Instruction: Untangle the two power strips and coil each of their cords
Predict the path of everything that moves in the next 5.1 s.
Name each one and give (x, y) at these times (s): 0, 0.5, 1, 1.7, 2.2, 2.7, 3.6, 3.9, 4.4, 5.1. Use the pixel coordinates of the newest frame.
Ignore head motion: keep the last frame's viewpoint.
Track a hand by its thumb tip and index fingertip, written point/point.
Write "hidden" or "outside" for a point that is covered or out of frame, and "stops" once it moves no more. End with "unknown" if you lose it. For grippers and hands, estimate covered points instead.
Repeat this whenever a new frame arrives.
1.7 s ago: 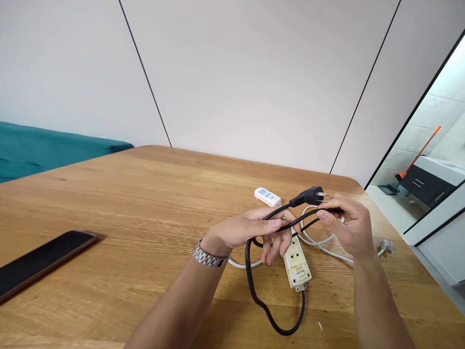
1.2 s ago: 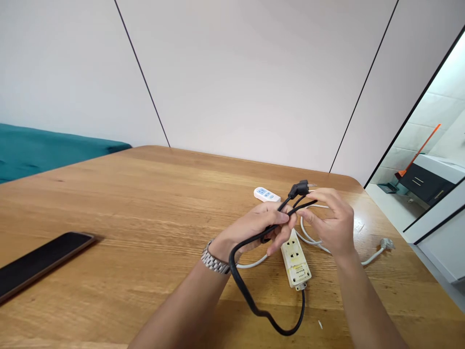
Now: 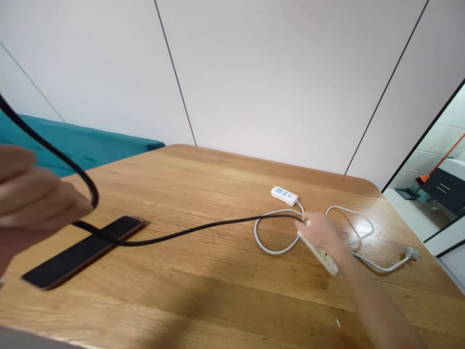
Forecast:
cream power strip with black cord: (320, 250) (332, 244) (352, 260) (339, 230) (322, 240) (307, 265) (268, 274) (281, 255) (285, 242) (283, 226)
right hand: (294, 225)/(301, 230) (302, 200)/(316, 210) (323, 215)/(326, 225) (337, 193)/(338, 198) (317, 200)/(312, 214) (292, 219)/(293, 234) unknown

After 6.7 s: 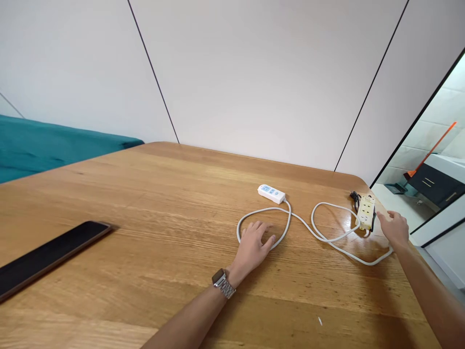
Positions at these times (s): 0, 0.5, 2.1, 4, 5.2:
white power strip with blue sockets and white cord: (272, 193) (272, 193) (265, 195) (303, 208) (333, 238)
left hand: (272, 235)/(274, 228) (275, 249)/(272, 250) (52, 145)/(97, 171) (125, 180)/(90, 218) (194, 178)/(170, 216)
right hand: (376, 212)/(384, 214) (381, 278)/(385, 283) (324, 196)/(324, 210) (296, 203)/(301, 219) (277, 239)/(284, 247)

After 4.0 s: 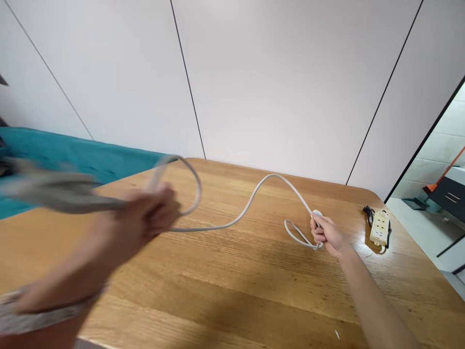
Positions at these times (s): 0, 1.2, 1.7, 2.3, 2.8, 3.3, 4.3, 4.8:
white power strip with blue sockets and white cord: (318, 219) (347, 249) (368, 270) (369, 264) (379, 267) (371, 284) (355, 263) (355, 293)
left hand: (196, 193)/(173, 219) (235, 191)/(216, 221) unknown
right hand: (312, 214)/(317, 229) (294, 248)/(300, 256) (310, 243)/(311, 239) (279, 263)/(279, 240) (306, 218)/(303, 226) (284, 258)/(288, 265) (337, 220)/(344, 232) (318, 288)/(323, 279)

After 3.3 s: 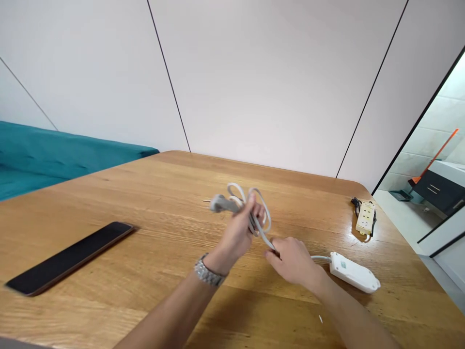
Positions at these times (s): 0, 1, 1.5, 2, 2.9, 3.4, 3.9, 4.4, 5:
white power strip with blue sockets and white cord: (354, 272) (339, 253) (338, 280) (350, 293) (291, 258) (294, 250) (291, 249) (294, 254) (366, 268)
left hand: (255, 190)/(252, 214) (269, 216)/(262, 238) (280, 224)/(271, 227) (271, 223)/(262, 222) (282, 233)/(282, 234) (287, 229)/(284, 236) (274, 221)/(267, 239) (273, 231)/(270, 244) (277, 232)/(275, 241)
right hand: (270, 251)/(273, 258) (322, 212)/(329, 223) (301, 280)/(307, 270) (319, 262)/(323, 256) (308, 284)/(293, 286) (315, 272)/(301, 266) (278, 263)/(279, 245) (261, 258)/(269, 229) (356, 275)/(343, 267)

